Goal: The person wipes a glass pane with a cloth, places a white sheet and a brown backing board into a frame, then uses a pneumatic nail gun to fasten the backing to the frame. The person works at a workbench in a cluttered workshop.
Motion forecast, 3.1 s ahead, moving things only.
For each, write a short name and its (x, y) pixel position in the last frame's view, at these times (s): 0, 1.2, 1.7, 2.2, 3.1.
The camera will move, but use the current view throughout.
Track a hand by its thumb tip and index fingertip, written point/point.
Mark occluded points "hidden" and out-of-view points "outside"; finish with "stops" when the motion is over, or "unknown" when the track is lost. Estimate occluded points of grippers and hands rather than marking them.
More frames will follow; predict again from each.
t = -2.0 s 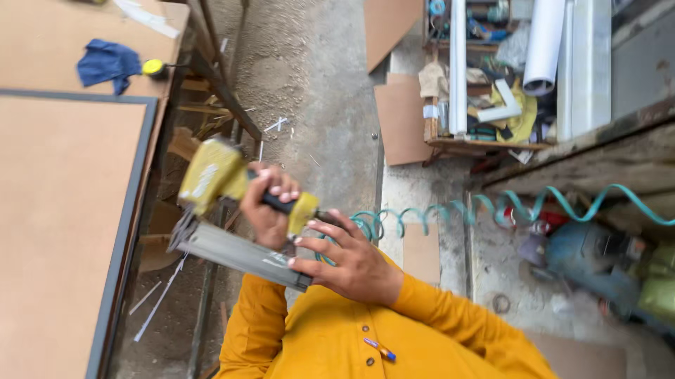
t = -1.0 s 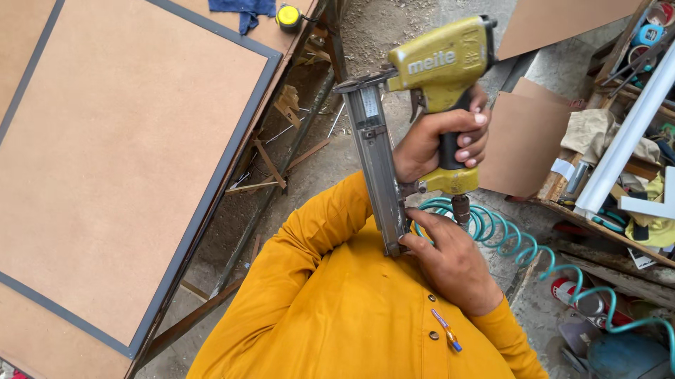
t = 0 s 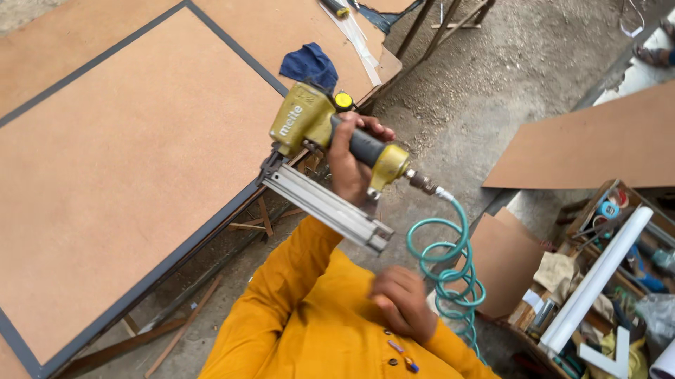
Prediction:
yellow pneumatic nail gun with coiled hose: (327, 153) (238, 85) (231, 96) (233, 93) (203, 14)
left hand: (352, 124)/(358, 127) (167, 64)/(158, 31) (167, 67)/(181, 28) (186, 57)/(158, 16) (192, 53)/(166, 33)
right hand: (373, 290)/(375, 277) (236, 94)/(242, 86) (225, 99)/(239, 96) (228, 99)/(237, 99) outside

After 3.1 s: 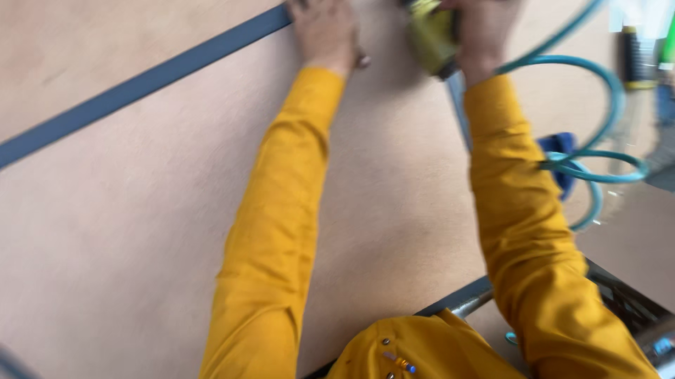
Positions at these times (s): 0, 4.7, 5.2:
yellow pneumatic nail gun with coiled hose: (435, 32) hidden outside
left hand: (362, 63)/(329, 3) (6, 268)/(12, 271) (42, 307)/(27, 321)

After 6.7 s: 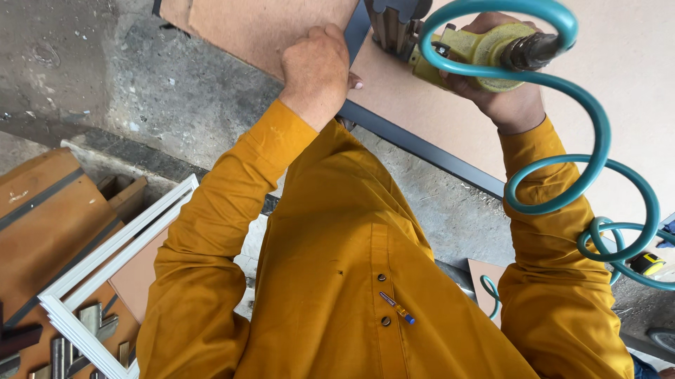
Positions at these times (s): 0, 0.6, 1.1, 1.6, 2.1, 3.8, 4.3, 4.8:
yellow pneumatic nail gun with coiled hose: (459, 53) (419, 94) (434, 101) (533, 221) (645, 217) hidden (538, 120) (577, 151)
left hand: (361, 86)/(328, 46) (358, 84)/(341, 59) (356, 94)/(331, 62) (412, 145)/(411, 108) (470, 191)/(489, 151) (526, 173)/(493, 189) (539, 174)/(514, 194) (542, 179)/(516, 193)
right hand: (439, 76)/(458, 52) (409, 113)/(428, 101) (410, 124)/(431, 104) (524, 225)/(541, 218) (628, 225)/(649, 220) unknown

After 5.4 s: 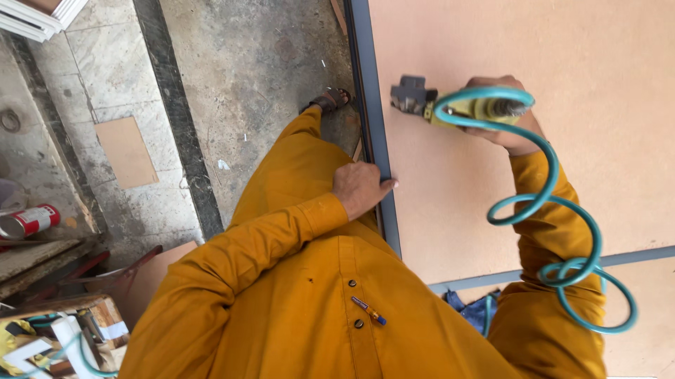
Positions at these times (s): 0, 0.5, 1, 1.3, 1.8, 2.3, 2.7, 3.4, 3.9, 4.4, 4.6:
yellow pneumatic nail gun with coiled hose: (459, 105) (467, 112) (524, 103) (497, 145) (575, 220) (575, 220) (575, 220) (575, 220) (507, 148) (465, 8) (447, 37)
left hand: (397, 184)/(368, 186) outside outside outside outside/(502, 378) outside/(451, 363) outside/(443, 337) (382, 187)/(375, 184) (395, 163)/(368, 159) (402, 158)/(370, 170) (401, 164)/(372, 173)
right hand: (455, 122)/(457, 101) (466, 110)/(480, 92) (525, 119)/(510, 128) (527, 142)/(498, 175) (642, 268)/(621, 235) (518, 182)/(510, 174) (500, 172)/(489, 169) (539, 178)/(509, 187) (542, 143)/(523, 140) (470, 58)/(485, 28) (462, 92)/(460, 64)

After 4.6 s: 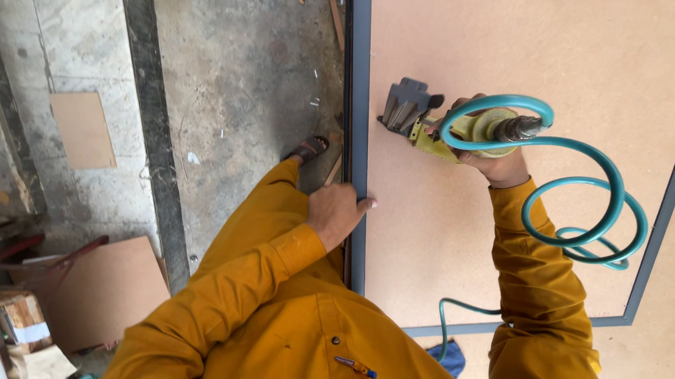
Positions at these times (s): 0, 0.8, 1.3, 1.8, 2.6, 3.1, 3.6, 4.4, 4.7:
yellow pneumatic nail gun with coiled hose: (448, 128) (410, 201) (426, 326) (409, 360) outside outside outside outside outside
left hand: (377, 205)/(346, 209) (378, 201)/(346, 208) (373, 268)/(341, 266) (372, 270)/(345, 266) (368, 249)/(350, 258) (373, 270)/(352, 264) (373, 272)/(352, 267) (362, 277)/(345, 268) (411, 298)/(477, 270)
right hand: (450, 156)/(452, 125) (428, 198)/(433, 171) (435, 284)/(437, 261) (421, 301)/(429, 279) (420, 365)/(426, 342) outside/(422, 368) outside/(422, 370) (432, 341)/(447, 328) (456, 284)/(501, 295)

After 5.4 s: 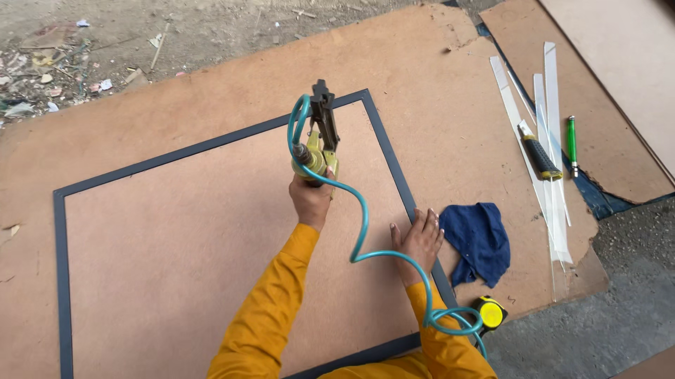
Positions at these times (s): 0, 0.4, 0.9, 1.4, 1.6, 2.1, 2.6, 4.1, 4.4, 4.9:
yellow pneumatic nail gun with coiled hose: (316, 147) (319, 116) (322, 114) (340, 113) (335, 101) (338, 99) (342, 97) (357, 135) (354, 151) (369, 190)
left hand: (333, 171)/(323, 169) (335, 138)/(323, 131) (338, 138)/(324, 126) (334, 138)/(330, 127) (331, 122)/(333, 106) (331, 118)/(332, 106) (334, 116)/(333, 105) (349, 153)/(348, 140) (351, 169)/(353, 147) (367, 204)/(370, 175)
right hand: (391, 226)/(417, 208) (392, 224)/(418, 208) (392, 224)/(418, 208) (379, 212)/(392, 189) (371, 195)/(384, 176) (372, 194)/(386, 178) (372, 196)/(385, 177) (374, 197)/(386, 180) (386, 210)/(400, 193) (407, 250)/(412, 231)

